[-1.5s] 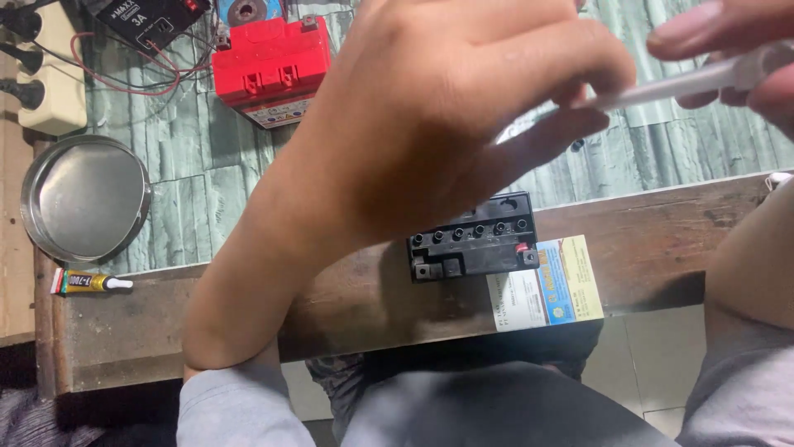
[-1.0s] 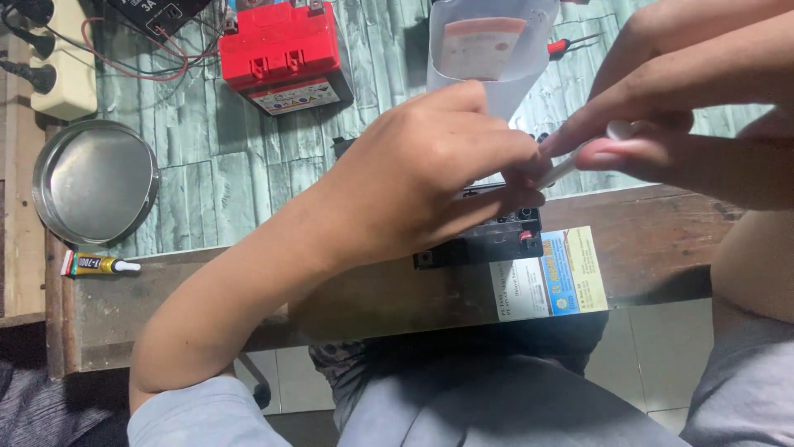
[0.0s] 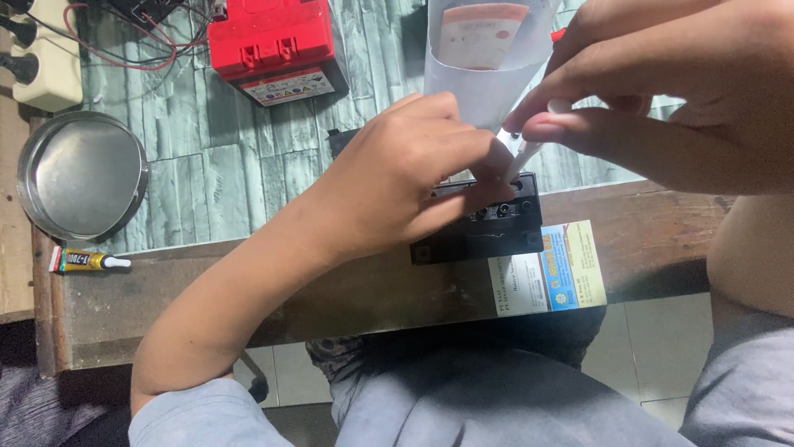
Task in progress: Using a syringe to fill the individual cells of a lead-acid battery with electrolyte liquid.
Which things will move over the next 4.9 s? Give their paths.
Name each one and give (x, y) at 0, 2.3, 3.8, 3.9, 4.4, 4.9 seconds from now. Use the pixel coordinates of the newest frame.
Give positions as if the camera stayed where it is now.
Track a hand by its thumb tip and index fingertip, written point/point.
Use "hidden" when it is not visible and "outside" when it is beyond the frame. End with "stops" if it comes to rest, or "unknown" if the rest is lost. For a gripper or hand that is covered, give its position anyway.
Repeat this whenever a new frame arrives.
thin syringe with white plunger: (521, 159) (534, 164) (718, 28) (719, 23) (680, 37) (633, 46)
left hand: (501, 185)/(493, 180) (480, 207)/(484, 204) (397, 153)/(414, 159) (397, 153)/(415, 160) (404, 159)/(419, 163) (405, 158)/(420, 165)

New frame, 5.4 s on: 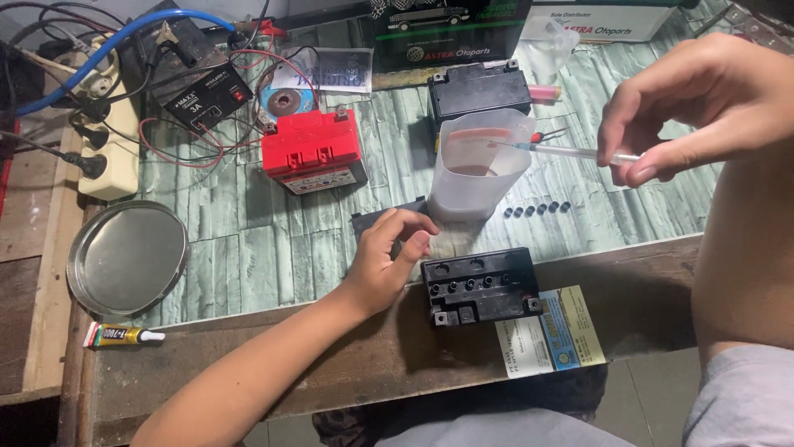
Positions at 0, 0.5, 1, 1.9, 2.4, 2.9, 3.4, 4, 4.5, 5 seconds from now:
thin syringe with white plunger: (573, 151) (612, 138) (608, 222) (568, 246) (550, 244) (542, 251) (542, 256) (543, 258) (548, 257) (551, 255)
left hand: (423, 235)/(433, 236) (393, 218)/(405, 206) (579, 260)/(586, 211) (552, 265)/(560, 247) (540, 267)/(539, 257) (533, 272)/(530, 263) (531, 269)/(527, 263) (532, 270)/(529, 266) (535, 275)/(527, 267) (537, 278)/(530, 269)
right hand: (636, 183)/(608, 165) (640, 146)/(619, 130) (664, 248)/(623, 225) (583, 253)/(565, 239) (569, 250)/(547, 242) (562, 251)/(548, 244) (566, 246)/(554, 242) (565, 247)/(557, 247) (568, 244)/(566, 233) (582, 236)/(573, 214)

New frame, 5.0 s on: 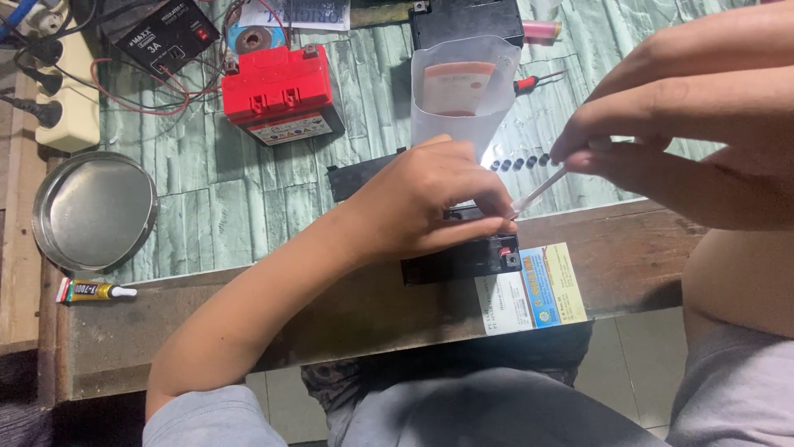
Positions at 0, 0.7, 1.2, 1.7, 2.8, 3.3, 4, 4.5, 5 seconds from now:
thin syringe with white plunger: (522, 204) (522, 200) (522, 200) (540, 201) (546, 228) (555, 137) (564, 38) (541, 69) (586, 128)
left hand: (508, 230)/(502, 221) (490, 209)/(505, 210) (467, 210)/(496, 216) (493, 225)/(501, 222) (495, 232)/(505, 227) (431, 119)/(440, 80) (451, 126)/(455, 99) (452, 125)/(454, 120) (490, 166)/(489, 131)

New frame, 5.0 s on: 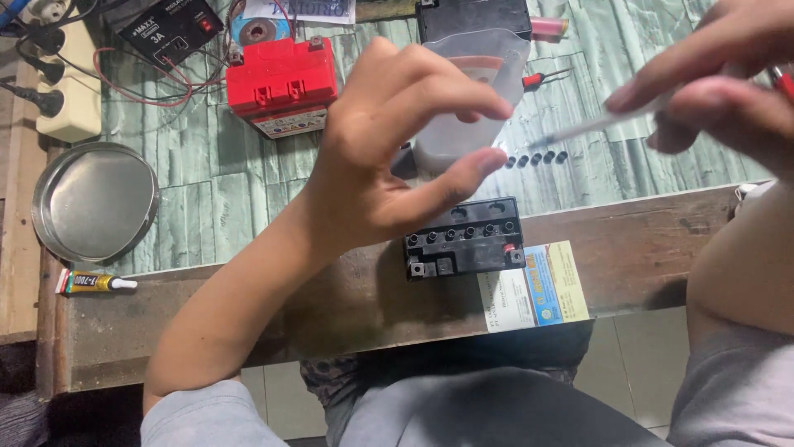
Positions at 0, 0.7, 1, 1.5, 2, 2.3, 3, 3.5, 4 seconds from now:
thin syringe with white plunger: (595, 124) (535, 199) (521, 206) (512, 211) (509, 213) (508, 208) (521, 204) stops
left hand: (502, 158)/(501, 123) (526, 218)/(524, 200) (511, 221)/(508, 209) (498, 227)/(484, 220) (499, 223)/(487, 218) (491, 226)/(479, 221) (495, 223)/(464, 220) (477, 282)/(482, 214) (469, 327)/(479, 244)
right hand: (670, 96)/(616, 96) (563, 192)/(526, 194) (551, 208)/(510, 201) (533, 225)/(499, 223) (527, 228)/(500, 228) (522, 216)/(522, 205) (549, 187)/(566, 172) (545, 190)/(542, 181) (539, 188)/(525, 167)

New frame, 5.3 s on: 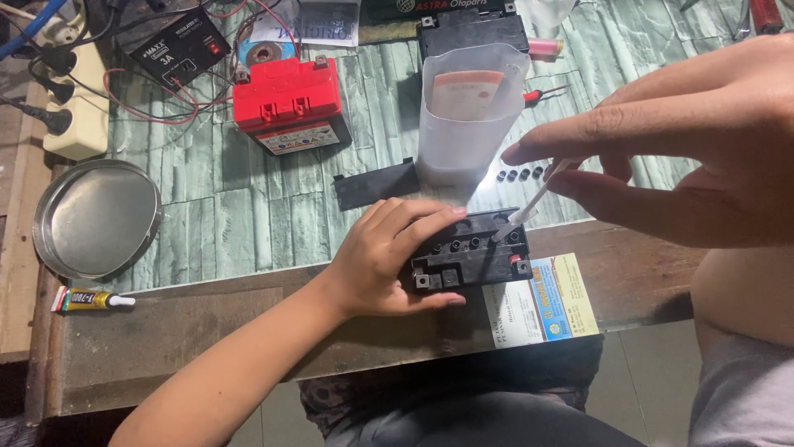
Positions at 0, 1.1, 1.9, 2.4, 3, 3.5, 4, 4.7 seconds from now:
flat black battery cover: (376, 185) (376, 185) (376, 185) (384, 176) (362, 175) (351, 170) stops
left hand: (465, 301)/(458, 214) (459, 296)/(435, 203) (455, 297)/(443, 211) (395, 192)/(391, 165) (405, 220)/(377, 169) (402, 212)/(366, 164) stops
right hand: (551, 181)/(509, 156) (534, 288)/(477, 181) (476, 290)/(456, 222) (475, 289)/(458, 221) (476, 289)/(457, 221) (481, 289)/(458, 226) stops

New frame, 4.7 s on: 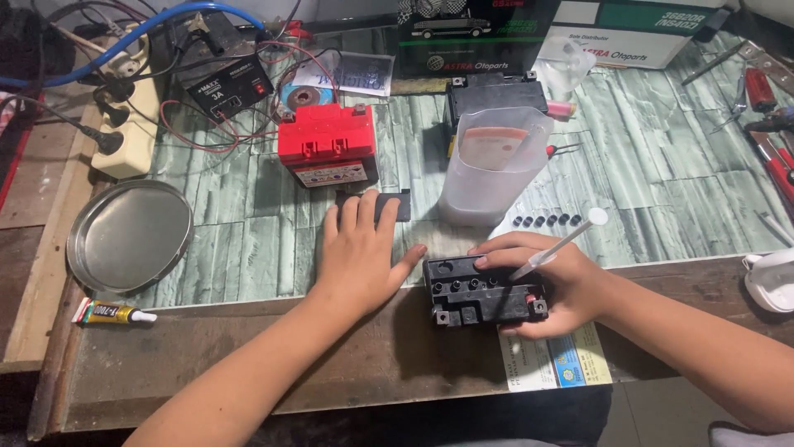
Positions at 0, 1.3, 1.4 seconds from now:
left hand: (420, 249)/(392, 200) (422, 251)/(427, 247) (423, 249)/(433, 251)

